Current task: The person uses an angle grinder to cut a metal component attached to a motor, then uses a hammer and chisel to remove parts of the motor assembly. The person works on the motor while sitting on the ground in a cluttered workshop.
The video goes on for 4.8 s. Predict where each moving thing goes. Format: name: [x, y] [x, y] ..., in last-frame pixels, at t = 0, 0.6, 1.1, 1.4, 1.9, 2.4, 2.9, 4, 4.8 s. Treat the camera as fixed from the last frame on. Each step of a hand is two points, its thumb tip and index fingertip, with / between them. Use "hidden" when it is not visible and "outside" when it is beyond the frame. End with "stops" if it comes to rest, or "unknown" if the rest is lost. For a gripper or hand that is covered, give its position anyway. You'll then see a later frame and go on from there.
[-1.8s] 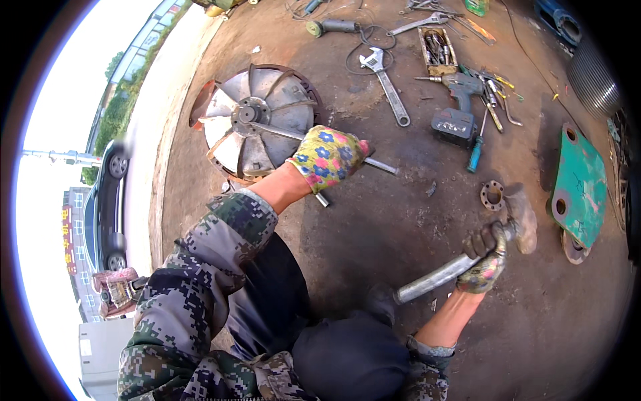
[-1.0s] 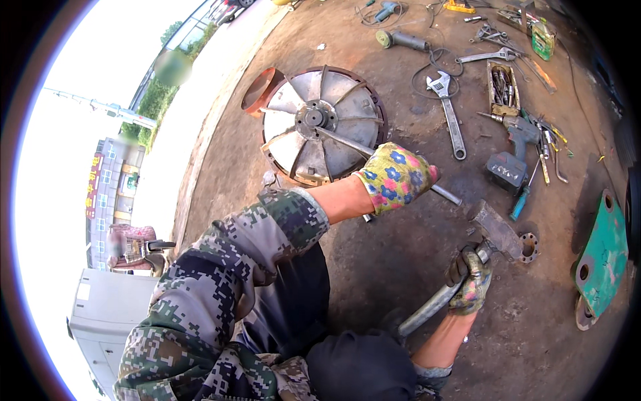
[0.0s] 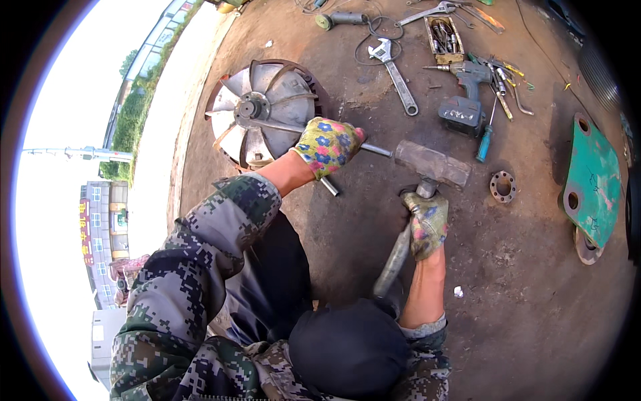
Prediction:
long steel chisel: [319, 135] [344, 174] [380, 201] [382, 207] [360, 239] [353, 188] [322, 172] [322, 155] [315, 161]
sledgehammer with metal handle: [422, 197] [463, 271] [482, 270] [422, 308] [417, 296] [414, 288] [411, 282] [350, 336] [326, 356]
left hand: [353, 143]/[350, 140] [369, 202]/[382, 191] [383, 255]/[414, 246] [392, 262]/[403, 258] [360, 308]/[368, 287] [354, 266]/[374, 247] [322, 224]/[327, 215] [320, 194]/[334, 179] [317, 206]/[312, 191]
right hand: [408, 196]/[409, 196] [452, 260]/[458, 260] [460, 271]/[464, 274] [416, 265]/[421, 269] [442, 285]/[444, 290] [448, 271]/[447, 280] [404, 270]/[407, 278] [352, 313]/[362, 308] [327, 316]/[342, 305]

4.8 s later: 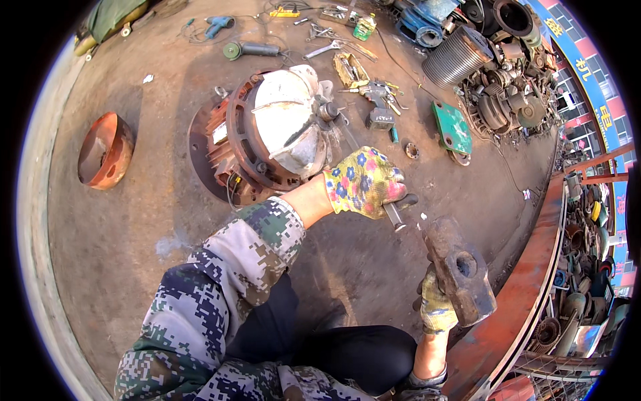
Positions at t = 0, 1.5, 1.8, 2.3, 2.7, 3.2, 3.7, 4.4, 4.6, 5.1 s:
long steel chisel: [370, 172] [352, 170] [358, 170] [354, 161] [360, 178] [355, 179] [350, 167] [353, 143] [356, 153] [352, 172]
sledgehammer with metal handle: [451, 286] [398, 289] [403, 293] [397, 276] [402, 287] [408, 288] [387, 274] [382, 273] stops
left hand: [384, 207]/[388, 195] [363, 197]/[366, 191] [368, 193]/[373, 188] [369, 184]/[371, 175] [373, 205]/[376, 200] [366, 205]/[371, 200] [365, 193]/[372, 185] [366, 172]/[373, 162] [361, 178]/[373, 169] [363, 194]/[368, 190]
right hand: [425, 274]/[425, 261] [384, 282]/[386, 276] [382, 287]/[386, 280] [375, 273]/[382, 262] [378, 280]/[383, 269] [386, 279]/[390, 269] [367, 269]/[375, 259] stops

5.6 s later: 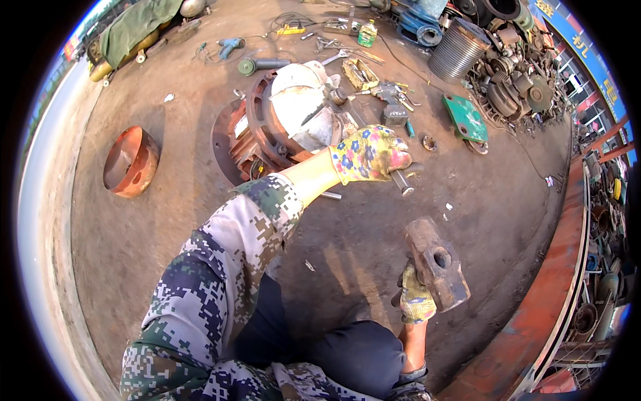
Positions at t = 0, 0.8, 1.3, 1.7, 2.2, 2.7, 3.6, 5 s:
long steel chisel: [377, 148] [377, 137] [372, 131] [366, 128] [376, 174] [362, 196] [342, 213] [336, 201]
sledgehammer with metal handle: [429, 276] [446, 263] [426, 252] [413, 260] [429, 263] [439, 309] [320, 343] [355, 319]
left hand: [391, 171]/[397, 164] [391, 160]/[399, 149] [387, 153]/[392, 144] [381, 150]/[388, 140] [402, 207]/[390, 199] [384, 232]/[379, 227] [351, 249]/[349, 245] [335, 229]/[343, 226]
right hand: [409, 274]/[415, 259] [427, 255]/[437, 240] [416, 243]/[420, 232] [401, 255]/[408, 246] [415, 255]/[419, 244] [432, 304]/[435, 307] [317, 332]/[311, 325] [353, 305]/[348, 304]

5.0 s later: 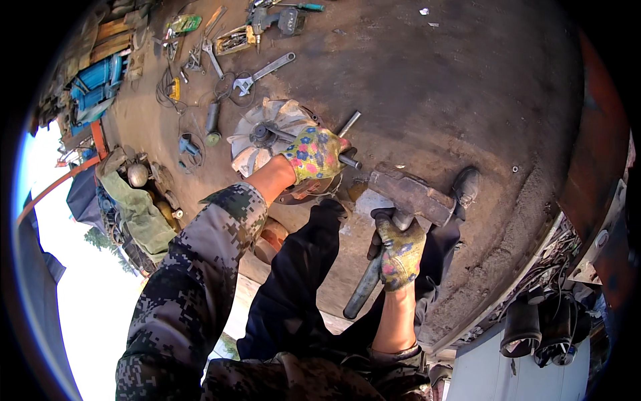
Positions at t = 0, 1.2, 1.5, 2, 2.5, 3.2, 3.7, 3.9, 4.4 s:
long steel chisel: [314, 147] [294, 152] [298, 152] [309, 156] [305, 156] [299, 151] [309, 151] [312, 152] [313, 157]
sledgehammer with metal handle: [398, 227] [396, 251] [391, 254] [383, 266] [388, 247] [413, 242] [391, 226] [395, 232] [380, 242]
left hand: [337, 162]/[344, 148] [312, 170]/[320, 158] [320, 171]/[324, 162] [327, 186]/[335, 173] [321, 182]/[333, 168] [324, 171]/[323, 161] [330, 175]/[330, 163] stops
right hand: [380, 218]/[378, 219] [383, 245]/[382, 244] [377, 249]/[376, 248] [369, 258]/[368, 257] [372, 242]/[372, 242] [399, 237]/[394, 237] [374, 222]/[370, 222] [377, 224]/[377, 226] [360, 233]/[359, 230]

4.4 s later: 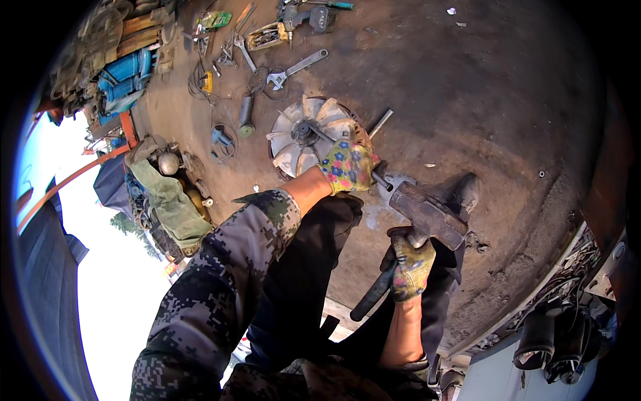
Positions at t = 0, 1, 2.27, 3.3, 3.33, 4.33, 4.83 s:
long steel chisel: [351, 157] [337, 149] [343, 150] [335, 149] [341, 148] [351, 157] [355, 150]
sledgehammer with metal handle: [413, 246] [483, 320] [417, 263] [416, 252] [418, 251] [412, 250] [423, 247]
left hand: [366, 180]/[365, 168] [357, 170]/[353, 160] [362, 171]/[362, 161] [352, 165]/[355, 153] [357, 165]/[360, 152] [364, 180]/[360, 174] [374, 169]/[374, 160]
right hand: [394, 236]/[394, 233] [483, 295]/[475, 294] [404, 254]/[402, 253] [400, 241]/[399, 240] [400, 238]/[399, 238] [398, 237]/[398, 237] [408, 235]/[408, 235]

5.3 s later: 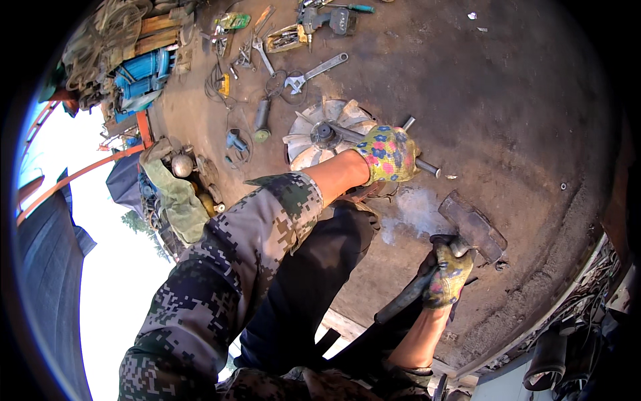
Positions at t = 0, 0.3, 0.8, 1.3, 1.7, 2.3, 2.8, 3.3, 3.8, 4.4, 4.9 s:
long steel chisel: [384, 149] [384, 145] [381, 144] [370, 143] [375, 150] [382, 147] [387, 142] [385, 138] [383, 140] [367, 137] [384, 140]
sledgehammer with metal handle: [453, 254] [453, 256] [452, 235] [518, 294] [457, 276] [451, 279] [467, 268] [470, 265] [477, 252] [567, 301] [488, 282]
left hand: [408, 171]/[405, 160] [412, 166]/[407, 153] [407, 163]/[407, 155] [403, 160]/[399, 152] [395, 176]/[396, 167] [404, 172]/[402, 163] [416, 160]/[409, 154] [417, 157]/[409, 151] [412, 159]/[410, 148] [399, 151]/[396, 143] [413, 166]/[408, 156]
right hand: [438, 239]/[437, 240] [437, 242]/[435, 243] [435, 221]/[434, 221] [513, 266]/[509, 269] [444, 263]/[446, 264] [441, 272]/[441, 271] [451, 260]/[455, 257] [457, 252]/[460, 251] [457, 238]/[460, 236] [558, 270]/[550, 269] [479, 270]/[480, 273]

